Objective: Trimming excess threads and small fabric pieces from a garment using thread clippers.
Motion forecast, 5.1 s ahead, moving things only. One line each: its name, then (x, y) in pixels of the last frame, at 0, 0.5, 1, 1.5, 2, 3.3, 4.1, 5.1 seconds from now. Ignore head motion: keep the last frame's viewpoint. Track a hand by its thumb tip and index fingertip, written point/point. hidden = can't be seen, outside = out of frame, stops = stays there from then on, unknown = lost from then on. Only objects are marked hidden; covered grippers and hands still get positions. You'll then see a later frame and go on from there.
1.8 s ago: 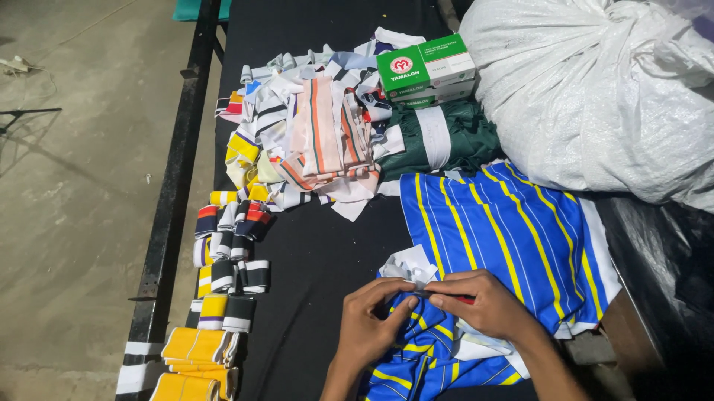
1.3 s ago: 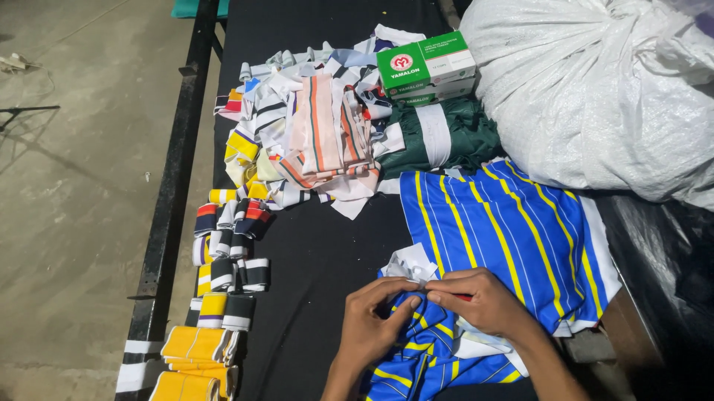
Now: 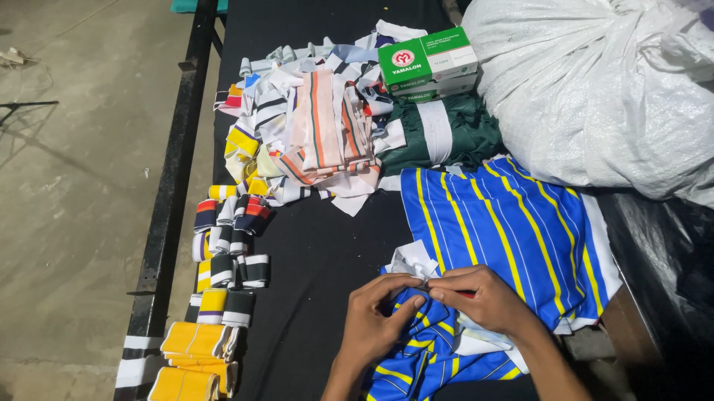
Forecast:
red-handled thread clippers: (455, 292) (455, 292) (455, 292) (448, 293) (447, 283) (483, 274) (472, 279) (459, 288)
left hand: (423, 298)/(421, 283) (425, 298)/(424, 283) (427, 300)/(427, 285) (425, 300)/(425, 283) (428, 303)/(423, 273) (368, 277)/(345, 302) (407, 297)/(416, 280) (418, 291)/(416, 276)
right hand: (433, 296)/(420, 286) (432, 296)/(419, 286) (433, 297)/(419, 288) (441, 301)/(426, 291) (430, 291)/(425, 273) (472, 286)/(472, 282) (449, 283)/(451, 277) (444, 294)/(431, 285)

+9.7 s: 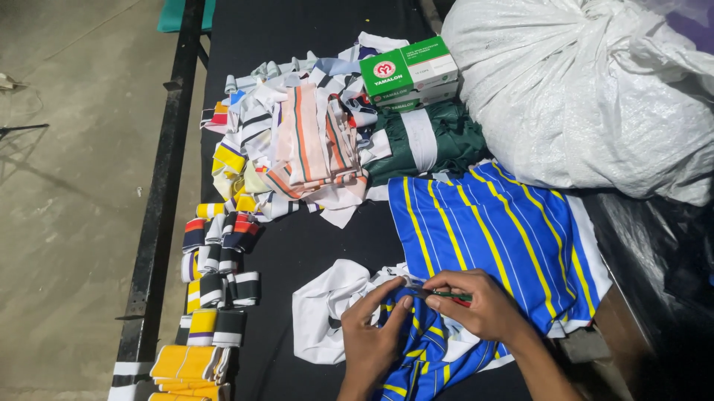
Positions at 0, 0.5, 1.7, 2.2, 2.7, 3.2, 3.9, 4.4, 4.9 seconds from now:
left hand: (408, 298)/(402, 279) (412, 300)/(406, 279) (419, 303)/(410, 278) (418, 303)/(410, 278) (418, 301)/(408, 275) (418, 303)/(410, 277) (417, 304)/(411, 279) stops

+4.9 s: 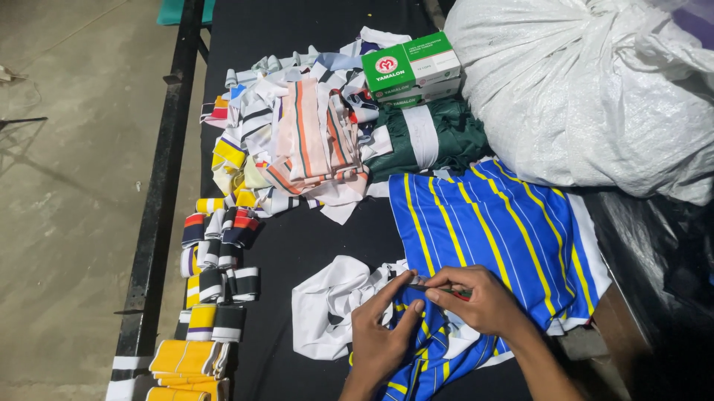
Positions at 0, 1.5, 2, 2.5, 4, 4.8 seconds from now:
left hand: (422, 301)/(412, 271) (421, 302)/(410, 270) (424, 304)/(415, 272) (422, 303)/(409, 267) (412, 306)/(399, 264) (403, 298)/(404, 296)
right hand: (428, 293)/(422, 292) (429, 293)/(423, 295) (428, 293)/(422, 293) (429, 293)/(428, 301) (422, 301)/(405, 280) (427, 291)/(425, 287)

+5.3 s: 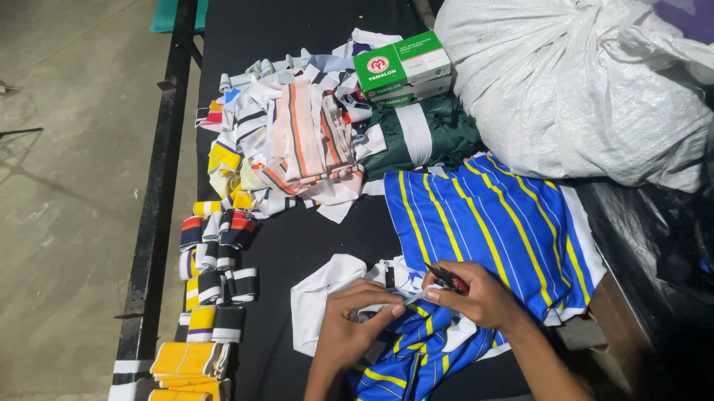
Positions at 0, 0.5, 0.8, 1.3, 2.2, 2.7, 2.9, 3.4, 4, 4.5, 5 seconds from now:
red-handled thread clippers: (448, 278) (443, 282) (446, 273) (460, 267) (447, 290) stops
left hand: (403, 307)/(403, 301) (394, 293)/(396, 294) (388, 290)/(408, 286) (392, 294)/(399, 289) (400, 300)/(402, 288) (403, 300)/(406, 288) (407, 301)/(408, 289) stops
right hand: (426, 292)/(430, 298) (422, 297)/(427, 300) (426, 284)/(422, 283) (440, 276)/(438, 273) (435, 295)/(419, 290) (427, 301)/(418, 293) (427, 301)/(419, 294) (422, 299)/(416, 291) (422, 297)/(416, 290) (422, 298)/(415, 286) (420, 298)/(410, 286)

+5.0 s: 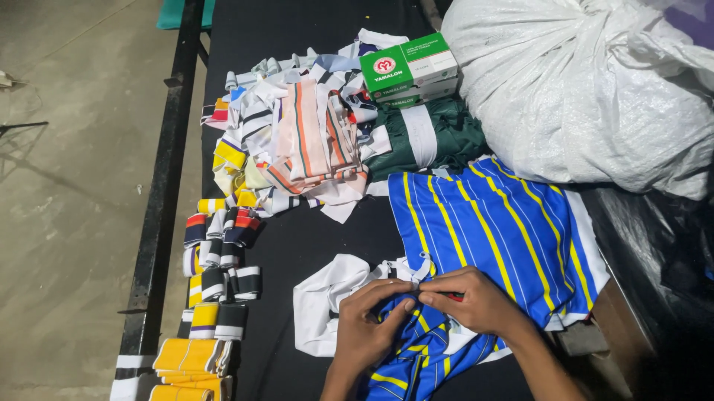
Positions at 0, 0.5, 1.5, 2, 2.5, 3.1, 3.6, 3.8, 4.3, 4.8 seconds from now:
left hand: (413, 300)/(413, 286) (412, 299)/(413, 285) (403, 297)/(408, 290) (401, 296)/(398, 287) (392, 296)/(410, 288) (407, 302)/(409, 289) (408, 298)/(408, 285) (407, 299)/(409, 284) (409, 299)/(410, 283) (414, 301)/(415, 286)

